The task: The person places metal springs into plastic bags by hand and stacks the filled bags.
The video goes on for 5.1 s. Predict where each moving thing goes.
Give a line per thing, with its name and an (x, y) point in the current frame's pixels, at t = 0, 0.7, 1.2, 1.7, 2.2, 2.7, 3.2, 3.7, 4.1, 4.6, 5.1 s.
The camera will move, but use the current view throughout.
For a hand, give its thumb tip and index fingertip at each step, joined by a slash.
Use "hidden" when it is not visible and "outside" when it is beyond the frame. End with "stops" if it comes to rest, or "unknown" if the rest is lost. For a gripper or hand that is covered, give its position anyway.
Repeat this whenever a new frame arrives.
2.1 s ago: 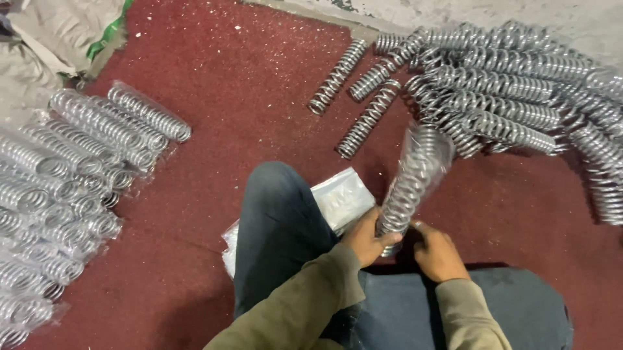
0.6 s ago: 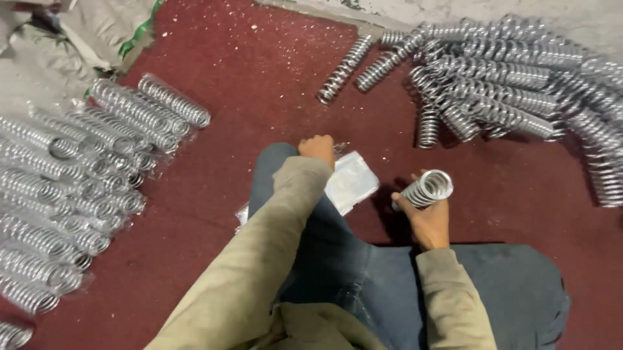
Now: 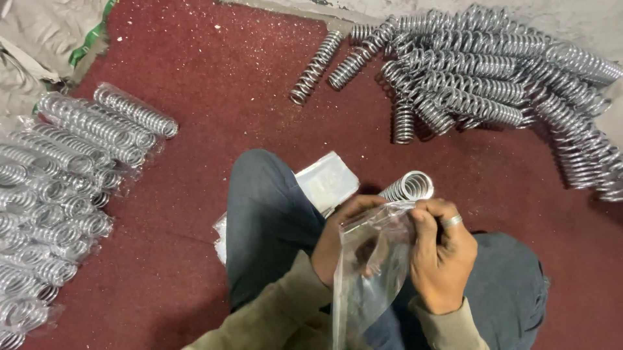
chrome coil spring: (407, 190) (407, 190) (407, 190) (402, 194) (388, 170) (389, 207) (304, 173) hidden hidden hidden hidden
clear plastic bag: (372, 267) (385, 277) (410, 197) (400, 196) (384, 171) (389, 211) (306, 176) hidden hidden hidden hidden
chrome coil spring: (484, 108) (484, 108) (484, 108) (484, 108) (484, 108) (484, 108) (484, 108) (480, 103) (469, 153) (395, 195) (401, 195)
clear plastic bag: hidden hidden hidden hidden hidden hidden hidden hidden hidden (326, 136) (388, 294)
left hand: (372, 212)/(384, 207) (384, 216)/(386, 245) (397, 168)/(397, 180) (368, 201)/(377, 181) (398, 208)/(377, 182) (437, 230)/(432, 229) (310, 191)/(303, 174) (33, 132)/(23, 139) (321, 169)/(308, 155) (320, 141)/(315, 136) (396, 241)/(402, 235)
right hand: (421, 207)/(414, 211) (420, 231)/(417, 242) (428, 174)/(418, 178) (411, 212)/(413, 188) (383, 226)/(399, 187) (422, 229)/(431, 222) (332, 229)/(335, 190) (445, 100)/(471, 98) (494, 134)/(482, 157) (406, 177)/(422, 179) (420, 231)/(420, 234)

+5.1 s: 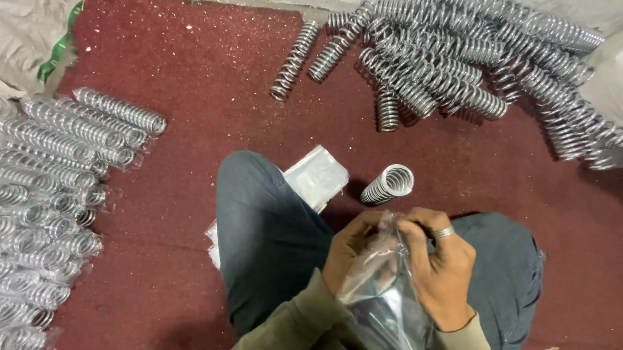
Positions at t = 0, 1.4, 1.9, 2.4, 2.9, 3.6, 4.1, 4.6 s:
chrome coil spring: (387, 185) (387, 185) (386, 185) (380, 179) (383, 173) (388, 197) (107, 95) (61, 129)
clear plastic bag: (382, 287) (405, 206) (396, 186) (383, 183) (380, 175) (392, 197) (112, 97) (61, 129)
left hand: (385, 233)/(391, 226) (363, 178)/(365, 188) (368, 182)/(367, 185) (357, 185)/(365, 192) (359, 186)/(360, 190) (377, 211)/(368, 183) (142, 124)/(132, 127) (212, 248)/(196, 237)
right hand: (409, 221)/(409, 224) (408, 197)/(408, 196) (398, 194)/(398, 191) (398, 193)/(396, 195) (395, 193)/(394, 194) (386, 216)/(390, 196) (373, 231)/(372, 208) (311, 207)/(288, 178)

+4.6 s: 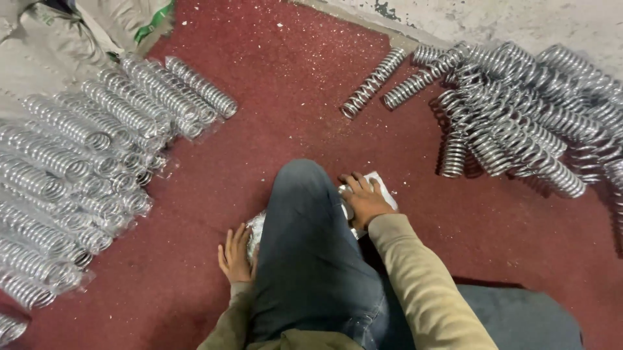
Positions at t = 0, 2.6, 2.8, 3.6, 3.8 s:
stack of clear plastic bags: (362, 202) (383, 164) (410, 158) stops
chrome coil spring: (555, 173) (555, 173) (562, 158) (484, 182) (500, 177)
clear plastic bag: hidden hidden hidden (423, 125) (482, 130)
left hand: (252, 237)/(239, 222) (239, 205)/(223, 202) (364, 158)/(357, 144) (426, 110)/(406, 125) (494, 109)/(467, 132)
right hand: (354, 224)/(340, 191) (396, 168)/(396, 122) (525, 182)/(546, 134) (454, 191)/(488, 167) (474, 175)/(506, 132)

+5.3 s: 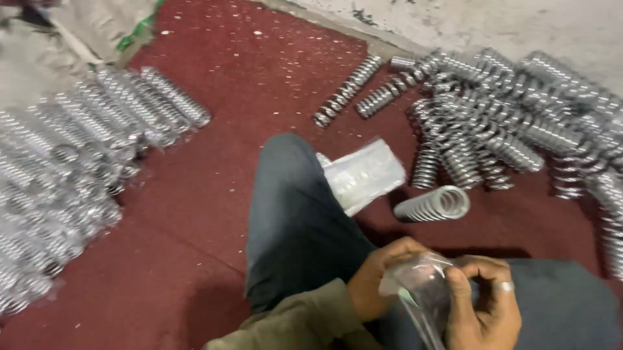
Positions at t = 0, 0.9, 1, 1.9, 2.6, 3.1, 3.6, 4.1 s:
chrome coil spring: (432, 205) (423, 205) (421, 206) (321, 138) hidden hidden hidden hidden
clear plastic bag: (421, 297) (419, 204) (418, 203) (322, 137) hidden hidden hidden hidden
chrome coil spring: (448, 148) (448, 148) (448, 148) (448, 148) (462, 159) (424, 205) stops
clear plastic bag: hidden hidden hidden hidden hidden (399, 142) (405, 284) (440, 228)
left hand: (431, 279)/(431, 264) (399, 189)/(394, 197) (395, 194)/(389, 198) (327, 166)/(328, 160) (340, 146)/(326, 151) (374, 133)/(386, 131) (413, 244)/(417, 246) (422, 181)/(422, 190)
right hand: (452, 268)/(459, 276) (424, 203)/(423, 198) (420, 206)/(421, 199) (410, 204)/(413, 185) (409, 186)/(442, 165) (401, 198)/(451, 161) (444, 245)/(449, 254) (453, 194)/(444, 198)

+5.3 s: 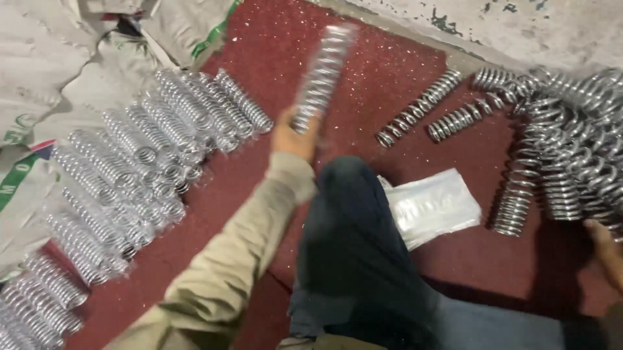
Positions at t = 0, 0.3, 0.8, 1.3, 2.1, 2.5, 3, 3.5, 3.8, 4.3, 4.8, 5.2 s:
chrome coil spring: (321, 80) (162, 108) hidden hidden hidden hidden hidden hidden hidden hidden hidden hidden
clear plastic bag: (322, 80) (161, 108) hidden hidden hidden hidden hidden hidden hidden hidden hidden hidden
chrome coil spring: outside outside (538, 249) (540, 282) (540, 282) (502, 268) (515, 267) (157, 87) (205, 95) hidden hidden hidden
clear plastic bag: hidden hidden hidden (532, 250) (508, 349) (506, 266) (519, 264) (157, 87) (205, 95) hidden hidden hidden
chrome coil spring: (517, 190) (517, 190) (517, 190) (517, 190) (517, 190) (517, 190) (517, 190) (528, 172) (533, 185) (504, 249) (532, 272) (532, 272)
clear plastic bag: hidden hidden hidden hidden hidden hidden hidden hidden hidden (415, 152) (476, 348) outside
left hand: (318, 115)/(301, 109) (178, 112)/(153, 120) (428, 182)/(415, 171) (491, 208)/(509, 201) (516, 257)/(518, 266) (463, 234)/(450, 233) (492, 276)/(490, 248) (179, 102)/(146, 110) (260, 130)/(252, 123) (399, 157)/(401, 143) (442, 256)/(484, 271) (486, 288)/(482, 319)
right hand: (588, 216)/(579, 210) (595, 211)/outside (486, 257)/(504, 243) (531, 259)/outside (560, 293)/(561, 296) (490, 260)/(498, 259) (498, 285)/(507, 259) (485, 199)/(541, 201) (528, 215)/(532, 216) (469, 254)/(490, 242) (598, 303)/(568, 304) (538, 332)/(531, 341)

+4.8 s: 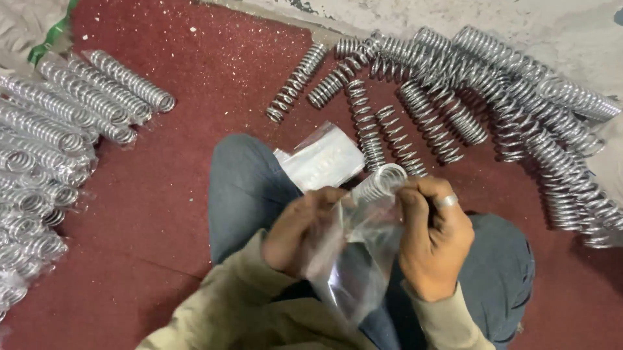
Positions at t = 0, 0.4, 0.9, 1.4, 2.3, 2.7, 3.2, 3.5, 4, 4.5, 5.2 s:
chrome coil spring: (378, 185) (378, 185) (382, 182) (386, 194) (53, 105) hidden hidden hidden hidden hidden hidden
clear plastic bag: (352, 253) (355, 284) (382, 188) (389, 190) (53, 105) hidden hidden hidden hidden hidden hidden
chrome coil spring: (401, 143) (401, 143) (401, 143) (401, 143) (410, 131) (387, 184) (393, 186) stops
clear plastic bag: hidden hidden hidden hidden hidden (313, 135) (368, 199) (392, 281) (400, 241) (397, 216) (404, 209)
left hand: (314, 191)/(355, 197) (360, 210)/(367, 238) (363, 178)/(360, 184) (375, 211)/(375, 176) (110, 123)/(74, 118) (304, 139)/(295, 131) (349, 169)/(347, 167) (393, 237)/(392, 230) (387, 169)/(383, 177) (379, 172)/(378, 179) (378, 174)/(378, 184)
right hand: (409, 183)/(396, 193) (397, 228)/(395, 237) (389, 186)/(392, 183) (374, 226)/(381, 203) (402, 166)/(408, 164) (362, 200)/(376, 186) (403, 155)/(397, 164) (422, 218)/(430, 228) (421, 174)/(421, 177) (419, 164)/(411, 167) (409, 160)/(399, 166)

